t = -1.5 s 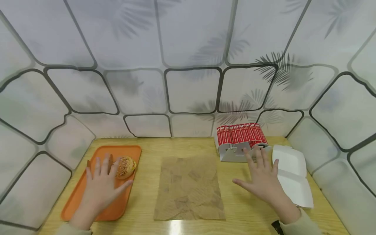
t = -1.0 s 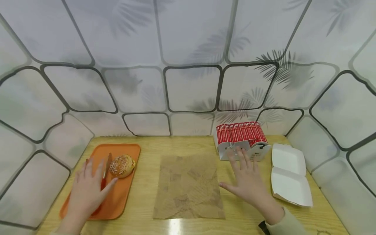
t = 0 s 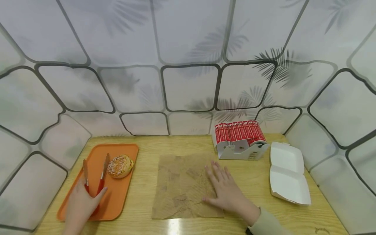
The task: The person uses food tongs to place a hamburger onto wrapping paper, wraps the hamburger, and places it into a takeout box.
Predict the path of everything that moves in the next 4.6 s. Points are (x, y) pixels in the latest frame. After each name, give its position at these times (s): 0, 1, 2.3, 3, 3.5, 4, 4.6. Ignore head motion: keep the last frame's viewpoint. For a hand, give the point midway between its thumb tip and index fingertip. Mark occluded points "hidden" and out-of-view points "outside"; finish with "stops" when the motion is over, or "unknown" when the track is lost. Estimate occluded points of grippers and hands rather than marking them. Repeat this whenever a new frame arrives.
red-handled metal food tongs: (93, 187) (94, 185) (85, 186) (87, 191) (93, 196) (99, 193) (102, 191)
left hand: (98, 181) (96, 188) (83, 190) (84, 198) (88, 206) (96, 200) (97, 197)

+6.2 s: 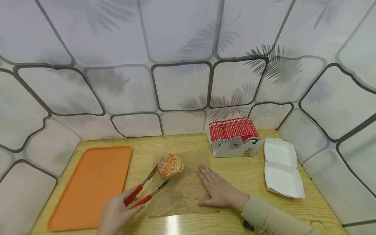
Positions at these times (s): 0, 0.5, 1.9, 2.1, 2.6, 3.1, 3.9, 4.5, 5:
red-handled metal food tongs: (144, 192) (154, 196) (156, 196) (153, 195) (139, 188) (120, 183) (96, 186) (91, 190) (91, 190)
sesame-seed hamburger: (170, 166) (181, 173) stops
left hand: (143, 196) (153, 199) (154, 199) (151, 198) (137, 191) (117, 186) (96, 190) (91, 192) (89, 194)

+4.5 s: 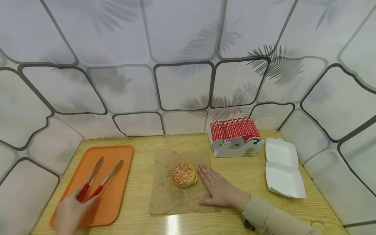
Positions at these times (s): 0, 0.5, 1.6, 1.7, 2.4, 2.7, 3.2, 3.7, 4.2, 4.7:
left hand: (93, 190) (91, 193) (90, 184) (94, 182) (117, 170) (128, 166) (145, 161) (154, 158) (159, 158) (161, 160)

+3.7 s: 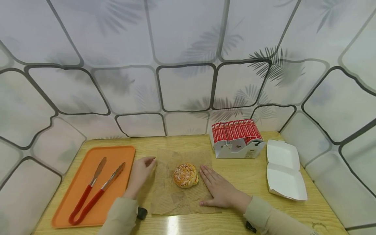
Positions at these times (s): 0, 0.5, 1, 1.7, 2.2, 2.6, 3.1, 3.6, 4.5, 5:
left hand: (156, 159) (160, 158) (163, 161) (172, 161) (181, 168) (182, 173) (186, 182) stops
right hand: (199, 185) (199, 186) (199, 186) (199, 185) (199, 186) (199, 186) (199, 186) (201, 185) (208, 196) (210, 188)

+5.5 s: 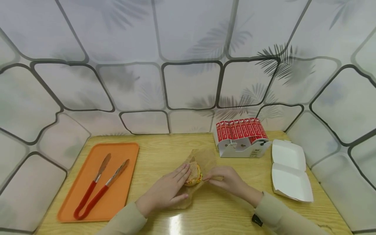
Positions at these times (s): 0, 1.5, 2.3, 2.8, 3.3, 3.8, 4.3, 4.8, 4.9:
right hand: (205, 180) (189, 163) (188, 160) (189, 158) (207, 155) (217, 159) stops

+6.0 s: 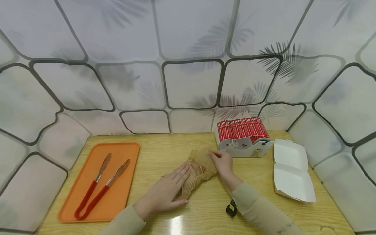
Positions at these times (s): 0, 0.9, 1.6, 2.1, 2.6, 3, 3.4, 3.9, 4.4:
brown wrapping paper: (193, 174) (192, 177) (190, 179) (188, 179) (187, 180) stops
left hand: (189, 185) (192, 183) (189, 180) (186, 179) (185, 183) (183, 186) (173, 197) (164, 193) (169, 188)
right hand: (209, 152) (195, 159) (191, 168) (190, 171) (190, 177) (190, 180) (190, 181) stops

